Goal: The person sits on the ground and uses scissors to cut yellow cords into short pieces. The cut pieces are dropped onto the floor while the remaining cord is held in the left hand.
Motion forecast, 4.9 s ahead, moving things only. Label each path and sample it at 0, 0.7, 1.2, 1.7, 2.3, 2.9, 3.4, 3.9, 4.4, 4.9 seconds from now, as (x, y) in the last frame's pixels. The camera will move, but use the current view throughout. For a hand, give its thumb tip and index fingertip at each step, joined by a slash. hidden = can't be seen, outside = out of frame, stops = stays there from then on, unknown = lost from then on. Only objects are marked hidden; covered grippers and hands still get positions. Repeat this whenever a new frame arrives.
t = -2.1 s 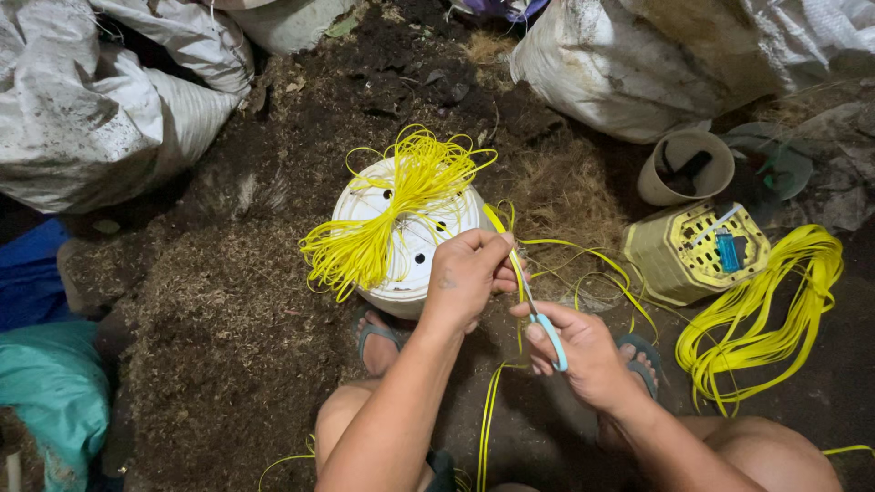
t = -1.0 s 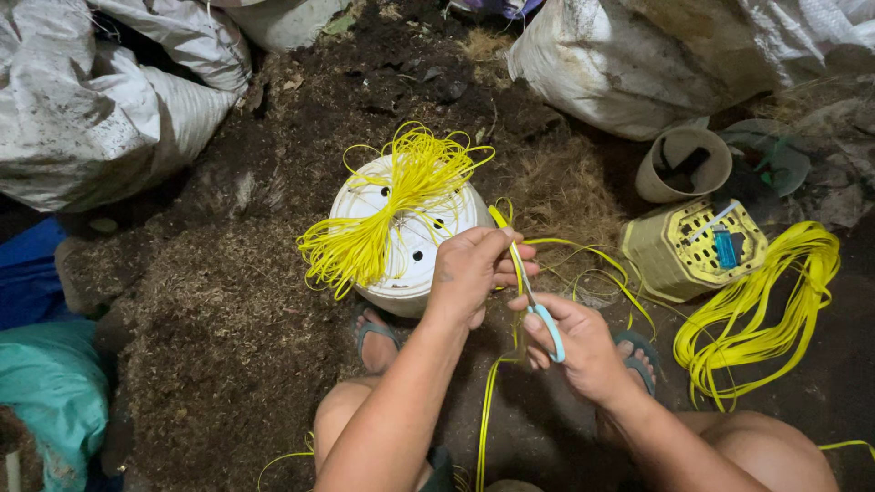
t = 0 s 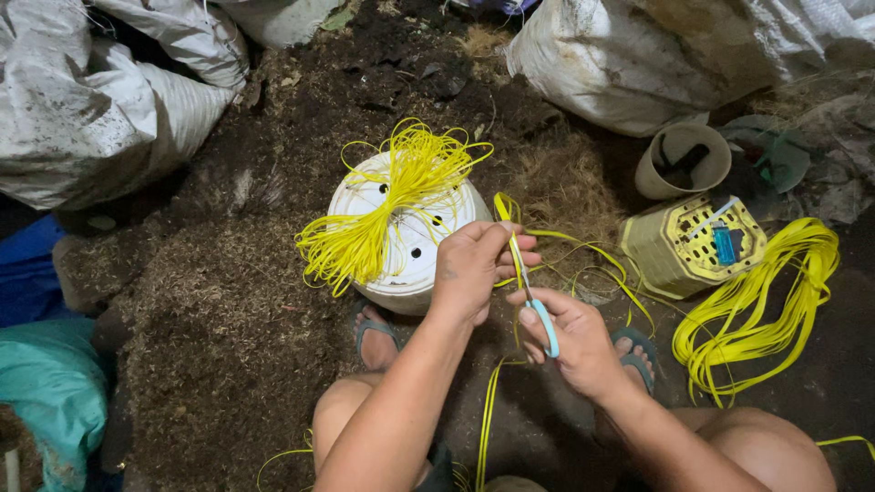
left hand: (504, 228)/(519, 231) (504, 223)/(516, 227) (496, 212)/(507, 219) (502, 218)/(514, 224) (498, 212)/(509, 222) (502, 222)/(514, 228) (502, 213)/(511, 222) (509, 224)/(518, 231) (504, 216)/(513, 224) (499, 213)/(512, 221)

